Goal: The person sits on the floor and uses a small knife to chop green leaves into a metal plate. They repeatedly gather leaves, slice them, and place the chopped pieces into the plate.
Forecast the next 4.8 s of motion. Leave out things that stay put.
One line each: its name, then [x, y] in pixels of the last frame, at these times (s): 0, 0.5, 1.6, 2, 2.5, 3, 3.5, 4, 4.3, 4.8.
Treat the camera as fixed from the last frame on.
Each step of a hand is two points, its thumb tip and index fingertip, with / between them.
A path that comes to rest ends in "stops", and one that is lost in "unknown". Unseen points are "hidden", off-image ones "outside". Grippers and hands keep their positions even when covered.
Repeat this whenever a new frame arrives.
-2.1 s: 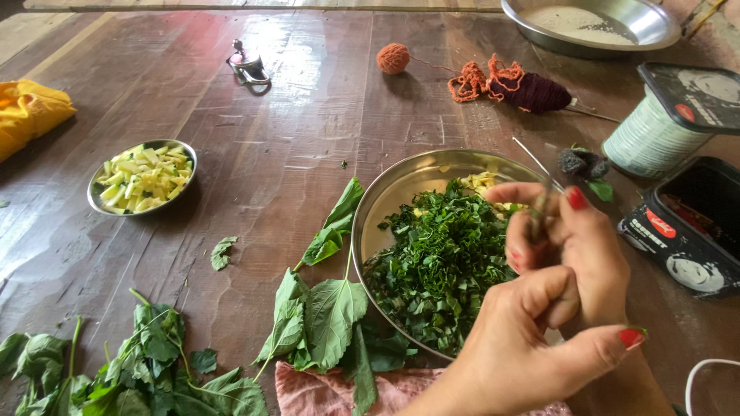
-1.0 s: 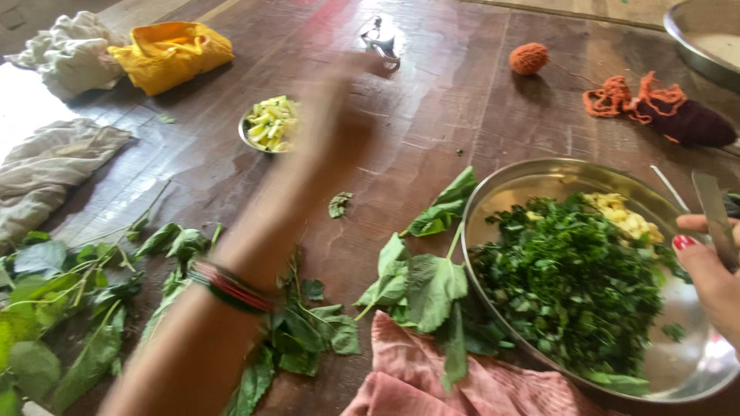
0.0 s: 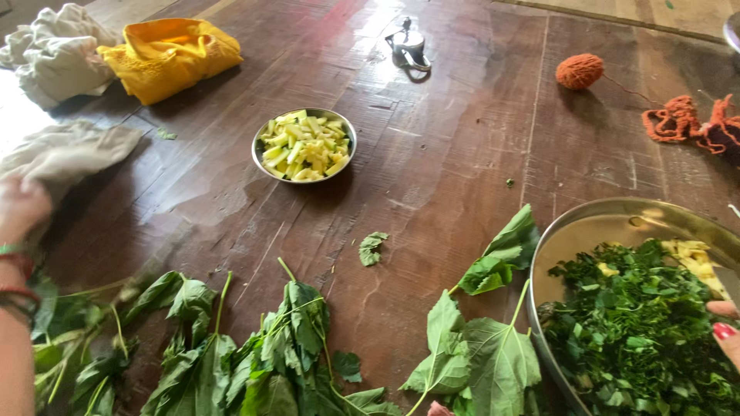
small knife with pink handle: [728, 287] [738, 312] outside [716, 310] outside outside outside outside outside [738, 361]
off-white cloth: [138, 162] [243, 149] [283, 161] stops
bunch of green leaves: [503, 254] [503, 254] [503, 254] [509, 257] outside outside [726, 383] [697, 375] [692, 394] outside
broad green leaf: [503, 364] [503, 364] [503, 364] [503, 364] [503, 364] [503, 364] [503, 364] [484, 364] [560, 368] outside
right hand: [701, 320]/[698, 310] [712, 335]/[703, 312] [734, 345]/outside [702, 335]/[719, 301] outside outside/[696, 338] outside [730, 331]/[716, 325] [727, 340]/[702, 326] [693, 368]/[663, 354]

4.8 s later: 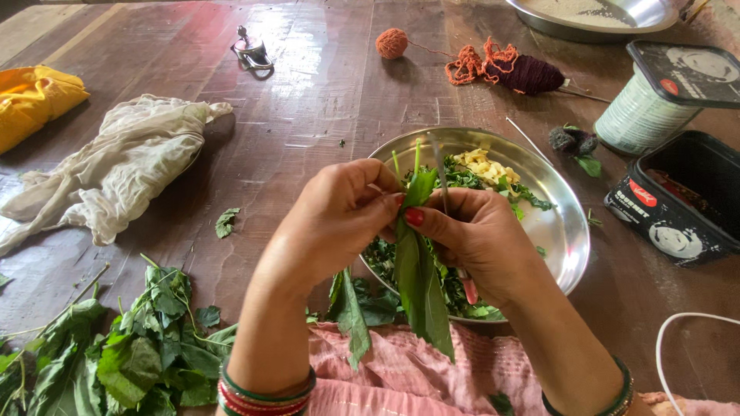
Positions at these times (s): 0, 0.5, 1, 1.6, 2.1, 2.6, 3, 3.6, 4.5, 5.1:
small knife with pink handle: [446, 202] [481, 186] [504, 175] [491, 174] [489, 173] [487, 172] [499, 163] [462, 182] [472, 189] [494, 179]
bunch of green leaves: [421, 266] [443, 243] [461, 237] [455, 240] [456, 238] [453, 237] [464, 232] [436, 231] [439, 202] [420, 206]
handful of crumpled green leaves: [350, 310] [350, 310] [356, 287] [364, 300] [356, 292] [373, 298] [318, 234] [426, 173] hidden hidden
left hand: [403, 196]/[410, 199] [313, 275]/[269, 287] [332, 266]/[338, 257] [352, 271]/[339, 272] [335, 281]/[339, 267] [353, 301]/[343, 272] [315, 243]/[321, 229] [427, 209]/[437, 181] [427, 226]/[427, 199] [421, 199]/[424, 203]
right hand: [417, 214]/[414, 216] [449, 197]/[445, 192] [473, 181]/[468, 179] [461, 191]/[450, 183] [461, 192]/[453, 189] [459, 192]/[453, 189] [472, 188]/[465, 183] [437, 205]/[440, 212] [429, 212]/[422, 190] [442, 196]/[436, 196]

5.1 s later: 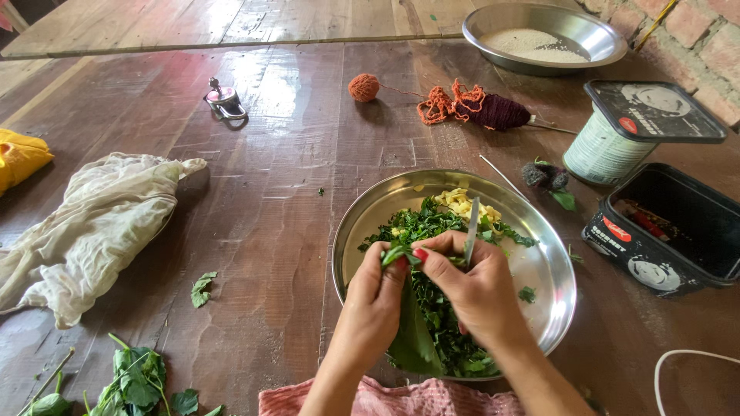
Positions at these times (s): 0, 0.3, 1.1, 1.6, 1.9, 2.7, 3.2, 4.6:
small knife with pink handle: [472, 235] [429, 279] [412, 238] [410, 237] [418, 234] [420, 238] stops
bunch of green leaves: [401, 263] [398, 290] [396, 272] [409, 267] [414, 276] [374, 261] [399, 262] [406, 258]
left hand: [401, 258]/[404, 259] [379, 254]/[397, 262] [402, 282]/[396, 235] [403, 282]/[404, 249] [410, 280]/[414, 252] [369, 249]/[390, 250] [398, 259]/[413, 258] [398, 265]/[401, 249]
right hand: [422, 255]/[416, 253] [400, 278]/[402, 261] [429, 262]/[412, 224] [420, 253]/[408, 218] [420, 252]/[414, 207] [430, 256]/[404, 220] [414, 259]/[410, 205] [415, 265]/[407, 214]

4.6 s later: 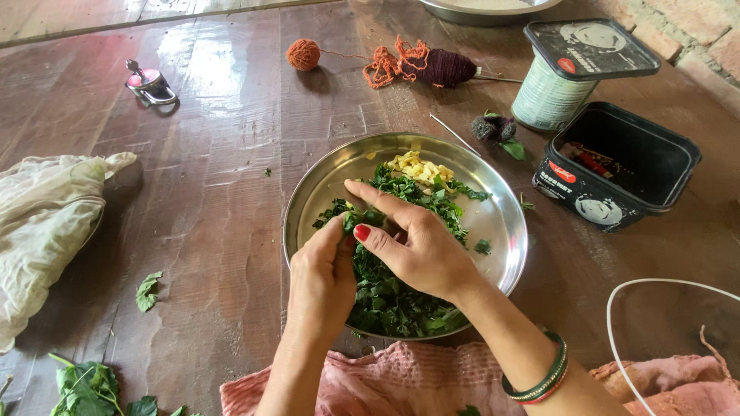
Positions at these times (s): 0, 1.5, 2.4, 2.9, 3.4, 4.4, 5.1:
small knife with pink handle: [368, 208] [380, 191] [366, 199] [360, 202] [383, 194] [361, 204] [356, 206]
bunch of green leaves: [356, 229] [353, 219] [365, 226] [365, 229] [363, 216] [374, 229] [359, 223]
left hand: [349, 237]/[350, 220] [350, 228]/[357, 205] [373, 237]/[380, 208] [346, 229]/[354, 209] [363, 228]/[367, 195] [379, 238]/[378, 235] [357, 238]/[362, 220]
right hand: [364, 234]/[352, 183] [374, 206]/[358, 175] [374, 211]/[359, 178] [378, 210]/[355, 193] [374, 224]/[374, 171] [383, 218]/[363, 193] [370, 217]/[349, 194]

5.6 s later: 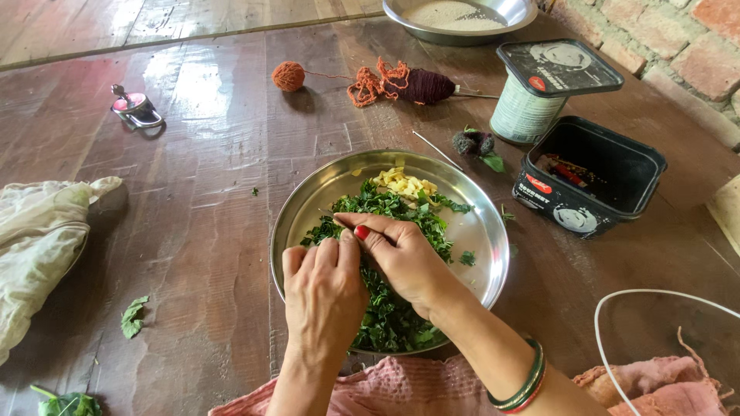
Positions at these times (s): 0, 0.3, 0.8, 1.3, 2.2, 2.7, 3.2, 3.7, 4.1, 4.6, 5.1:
small knife with pink handle: [345, 224] [348, 222] [361, 204] [351, 216] [365, 208] [359, 201] [347, 218] [344, 225] stops
bunch of green leaves: [356, 245] [348, 237] [339, 231] [349, 232] [334, 232] [352, 237] [358, 235] [361, 239] [351, 241] [346, 244] [353, 249]
left hand: [346, 258]/[346, 234] [331, 248]/[338, 232] [339, 240]/[347, 215] [355, 247]/[362, 223] [334, 240]/[345, 220] [347, 248]/[355, 216] [367, 250]/[376, 230] [370, 250]/[379, 252] [355, 253]/[356, 251] [346, 247]/[348, 233] [336, 252]/[341, 242]
right hand: [357, 231]/[335, 216] [365, 224]/[336, 214] [356, 233]/[353, 181] [358, 228]/[344, 195] [358, 226]/[354, 182] [374, 229]/[360, 182] [360, 239]/[349, 203] [368, 240]/[346, 211] [357, 233]/[343, 213] [352, 235]/[339, 209] [351, 233]/[329, 221]

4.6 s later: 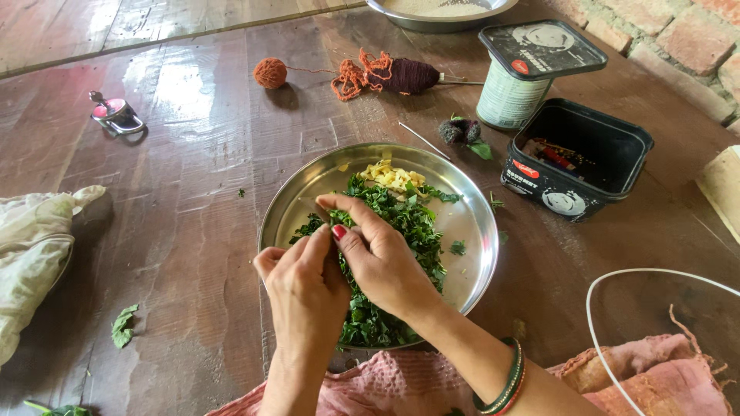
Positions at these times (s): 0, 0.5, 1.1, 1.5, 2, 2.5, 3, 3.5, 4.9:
small knife with pink handle: [327, 218] [328, 224] [334, 211] [329, 210] [330, 220] [332, 217] [334, 226] [344, 197] [360, 210]
bunch of green leaves: [333, 240] [341, 245] [318, 230] [332, 232] [337, 233] [334, 233] [338, 241] [320, 234] [349, 247]
left hand: [333, 243]/[334, 229] [323, 249]/[328, 239] [321, 241]/[324, 216] [338, 241]/[349, 219] [337, 248]/[340, 240] [331, 246]/[331, 230] [316, 253]/[329, 240] [327, 242]/[337, 217] [363, 252]/[372, 234]
right hand: [339, 231]/[324, 206] [338, 229]/[315, 218] [332, 237]/[320, 198] [340, 229]/[322, 193] [344, 232]/[323, 205] [342, 236]/[322, 209] [347, 240]/[322, 216] [356, 228]/[353, 176] [348, 230]/[362, 236]

